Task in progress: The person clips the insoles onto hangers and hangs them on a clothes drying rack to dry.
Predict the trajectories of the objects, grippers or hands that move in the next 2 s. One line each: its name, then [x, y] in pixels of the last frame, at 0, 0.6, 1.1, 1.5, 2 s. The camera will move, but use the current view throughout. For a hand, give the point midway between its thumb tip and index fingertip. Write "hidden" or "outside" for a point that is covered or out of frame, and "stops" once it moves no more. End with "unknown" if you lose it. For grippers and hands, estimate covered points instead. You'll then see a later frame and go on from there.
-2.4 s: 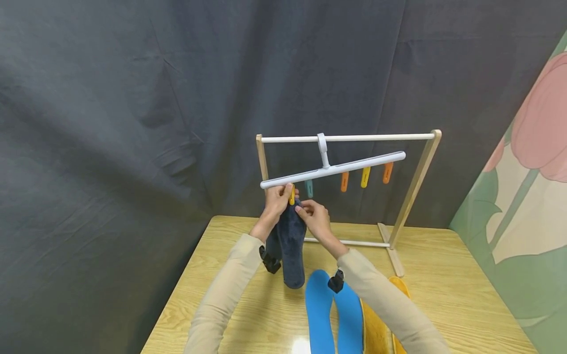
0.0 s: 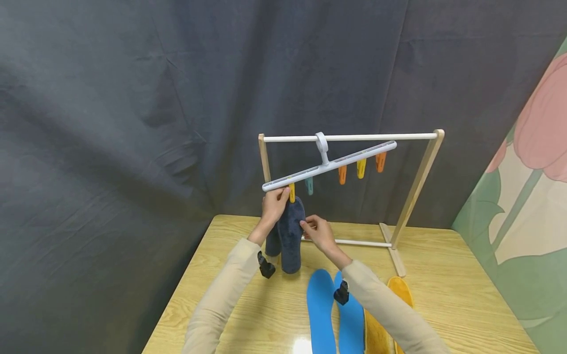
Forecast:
left hand: [295, 194] [287, 190] [308, 189] [314, 188] [313, 186]

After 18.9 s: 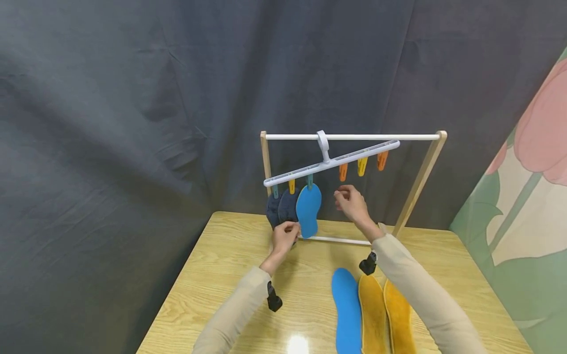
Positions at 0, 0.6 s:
right hand: [344, 190] [347, 176]

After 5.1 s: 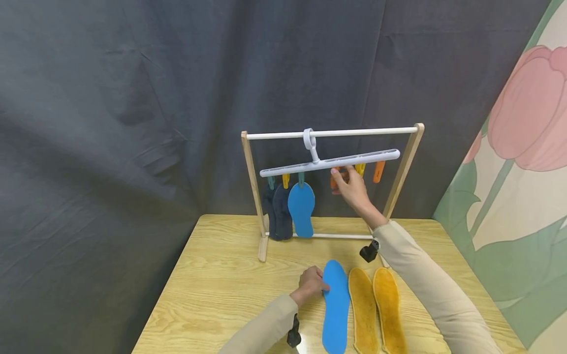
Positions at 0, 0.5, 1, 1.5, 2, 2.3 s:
blue insole: hidden [333, 299] [328, 292] [326, 288] [322, 282] [323, 275]

